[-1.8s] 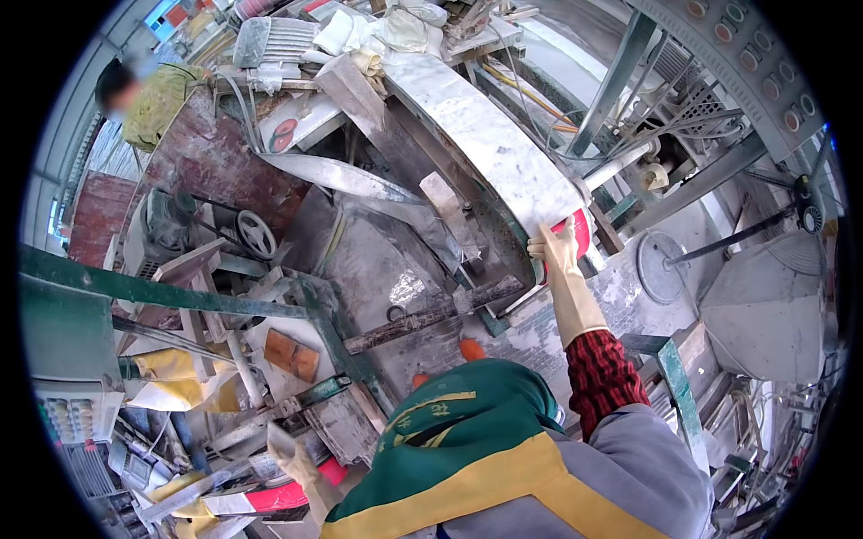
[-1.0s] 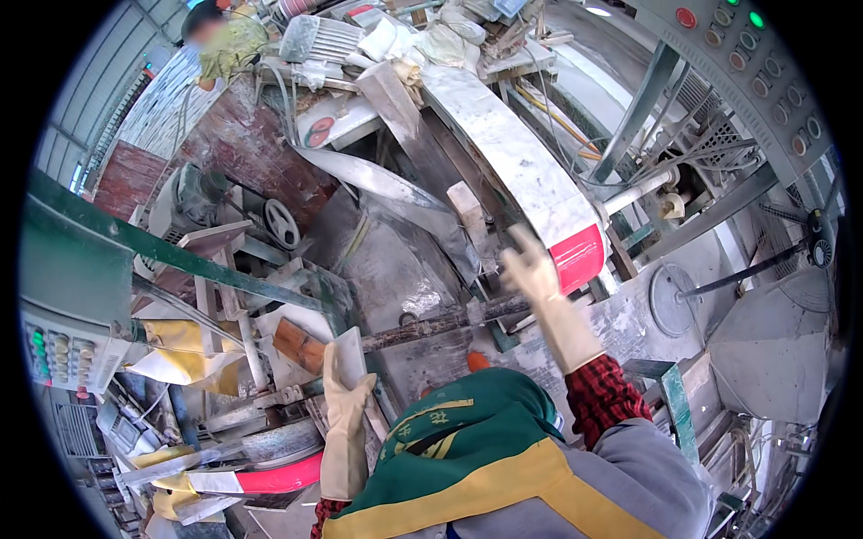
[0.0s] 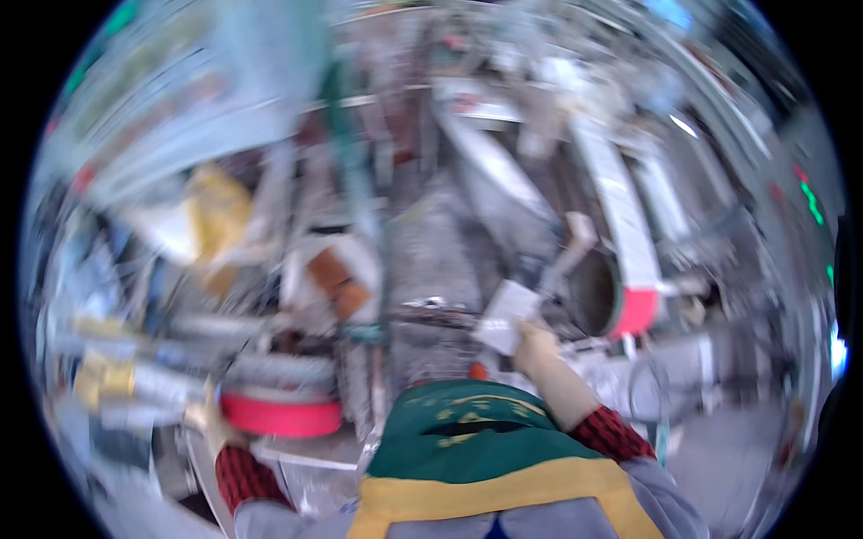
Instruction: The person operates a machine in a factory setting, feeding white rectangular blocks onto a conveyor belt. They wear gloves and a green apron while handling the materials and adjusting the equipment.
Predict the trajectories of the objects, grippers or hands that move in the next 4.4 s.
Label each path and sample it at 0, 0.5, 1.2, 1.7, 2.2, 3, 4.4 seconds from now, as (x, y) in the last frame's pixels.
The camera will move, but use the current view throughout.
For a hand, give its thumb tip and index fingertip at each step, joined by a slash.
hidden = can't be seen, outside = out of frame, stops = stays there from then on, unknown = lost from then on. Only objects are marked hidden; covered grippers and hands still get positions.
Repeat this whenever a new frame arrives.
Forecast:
white rectangular stone tile: (507, 317) (505, 328) (468, 328) (559, 317) (612, 370) (635, 499) hidden
white rectangular stone tile: (173, 392) (173, 392) (413, 333) (604, 337) (642, 381) (644, 493) hidden
left hand: (209, 382)/(180, 394) (222, 386)/(189, 390) (412, 366)/(374, 314) (564, 349)/(588, 317) (602, 401)/(636, 354) (429, 314)/(423, 282) (249, 371)/(234, 371)
right hand: (514, 323)/(515, 308) (513, 332)/(516, 313) (473, 329)/(469, 316) (569, 321)/(568, 310) (613, 359)/(622, 357) (630, 490)/(636, 512) (544, 325)/(545, 316)

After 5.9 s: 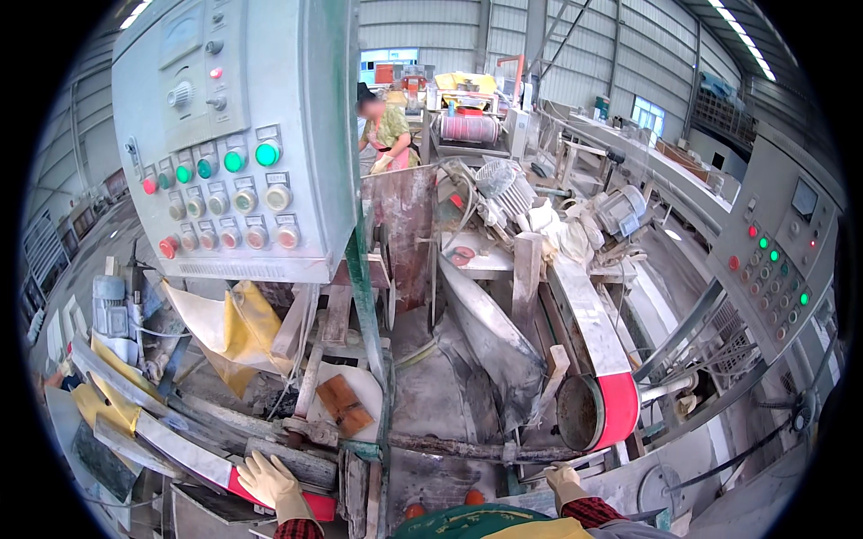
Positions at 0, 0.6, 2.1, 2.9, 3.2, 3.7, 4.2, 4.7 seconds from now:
white rectangular stone tile: (197, 459) (197, 459) (197, 459) (600, 393) (619, 374) (622, 368) (612, 365) (609, 363)
left hand: (272, 459)/(253, 454) (281, 463)/(258, 456) (302, 487)/(268, 474) (463, 465)/(471, 433) (389, 461)/(380, 435) (419, 449)/(412, 426) (381, 450)/(373, 432) (236, 452)/(208, 440)
right hand: (547, 471)/(552, 465) (543, 474)/(546, 467) (517, 464)/(518, 459) (569, 410)/(582, 397) (594, 386)/(612, 382) (603, 377)/(619, 373) (610, 381)/(616, 376) (511, 409)/(513, 400)

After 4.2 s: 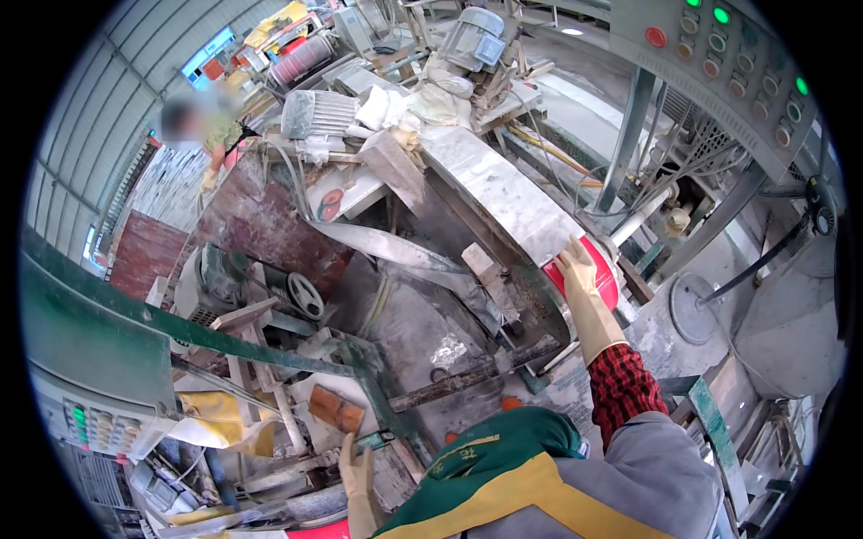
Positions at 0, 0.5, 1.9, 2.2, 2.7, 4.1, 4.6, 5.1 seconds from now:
white rectangular stone tile: hidden hidden (413, 362) (557, 266) (567, 249) (556, 239) hidden hidden
left hand: (369, 451)/(354, 436) (283, 518)/(263, 523) (439, 398)/(420, 367) (444, 402)/(435, 371) (378, 440)/(364, 423) (270, 519)/(255, 529) (278, 521)/(266, 526) (278, 523)/(267, 524)
right hand: (562, 251)/(570, 237) (463, 341)/(463, 326) (423, 378)/(429, 342) (549, 281)/(580, 257) (559, 271)/(570, 251) (487, 388)/(482, 371) (476, 395)/(473, 376) (473, 398)/(468, 381)

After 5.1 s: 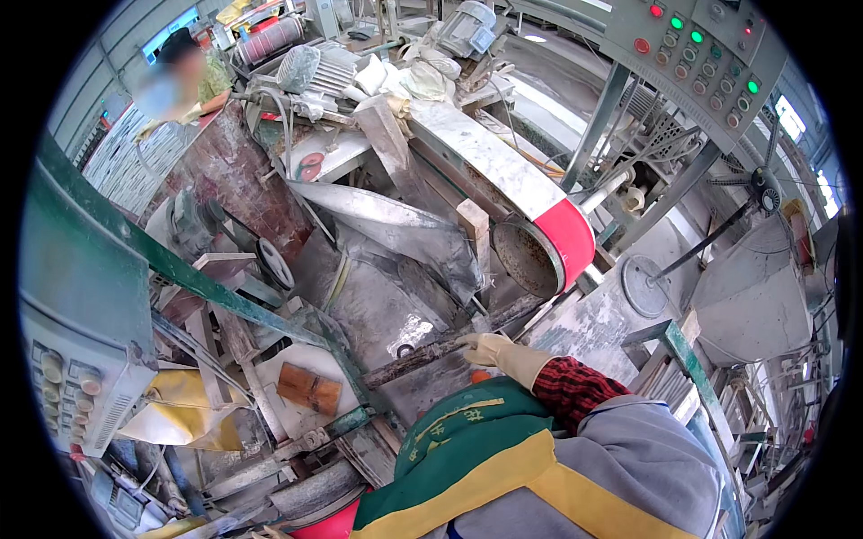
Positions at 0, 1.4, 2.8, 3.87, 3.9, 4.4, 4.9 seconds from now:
white rectangular stone tile: hidden (555, 221) (545, 206) hidden hidden hidden hidden
left hand: (264, 529)/(253, 532) (428, 364)/(410, 332) (253, 506)/(234, 513) (257, 530)/outside (257, 530)/outside (261, 530)/outside (266, 527)/(253, 538)
right hand: (467, 355)/(458, 340) (548, 235)/(571, 216) (440, 355)/(428, 344) (482, 347)/(471, 337) (483, 349)/(473, 338) (493, 358)/(482, 347) (484, 358)/(476, 348)

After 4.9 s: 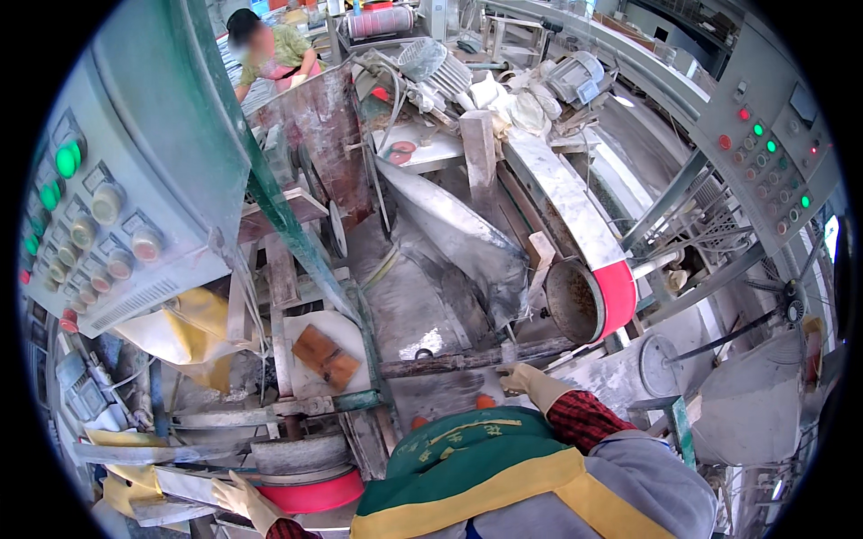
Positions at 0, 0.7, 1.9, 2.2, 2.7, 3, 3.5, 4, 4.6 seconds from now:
white rectangular stone tile: (193, 488) (321, 445) (615, 271) (613, 266) (613, 266) hidden hidden hidden hidden
left hand: (231, 474)/(212, 480) (342, 455)/(315, 430) (404, 397)/(391, 375) (388, 392)/(377, 372) (237, 451)/(209, 449) (218, 471)/(200, 470) (220, 470)/(205, 475) stops
right hand: (504, 382)/(498, 371) (453, 370)/(443, 359) (600, 284)/(607, 284) (500, 289)/(498, 274) (479, 355)/(473, 341) (513, 370)/(509, 363) stops

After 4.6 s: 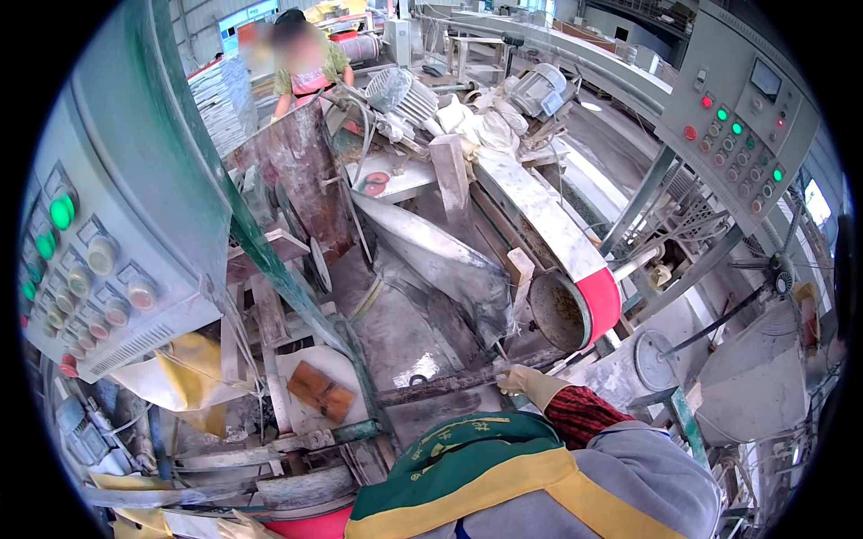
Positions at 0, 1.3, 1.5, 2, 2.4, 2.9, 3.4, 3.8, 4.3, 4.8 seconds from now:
white rectangular stone tile: (200, 527) (361, 407) (499, 300) (592, 280) (587, 279) (587, 272) (587, 272) hidden hidden hidden
left hand: (231, 510)/(217, 520) (377, 429)/(353, 401) (508, 356)/(508, 317) (427, 397)/(414, 369) (392, 422)/(377, 404) (363, 428)/(350, 413) (233, 494)/(211, 491) (230, 512)/(209, 518) (232, 514)/(214, 519) (235, 516)/(218, 522)
right hand: (501, 387)/(495, 380) (445, 383)/(432, 370) (490, 339)/(490, 307) (583, 290)/(601, 282) (583, 282)/(577, 288) (518, 326)/(521, 305) (501, 382)/(492, 370) (511, 390)/(503, 379) (484, 399)/(478, 385) (502, 401)/(494, 386)

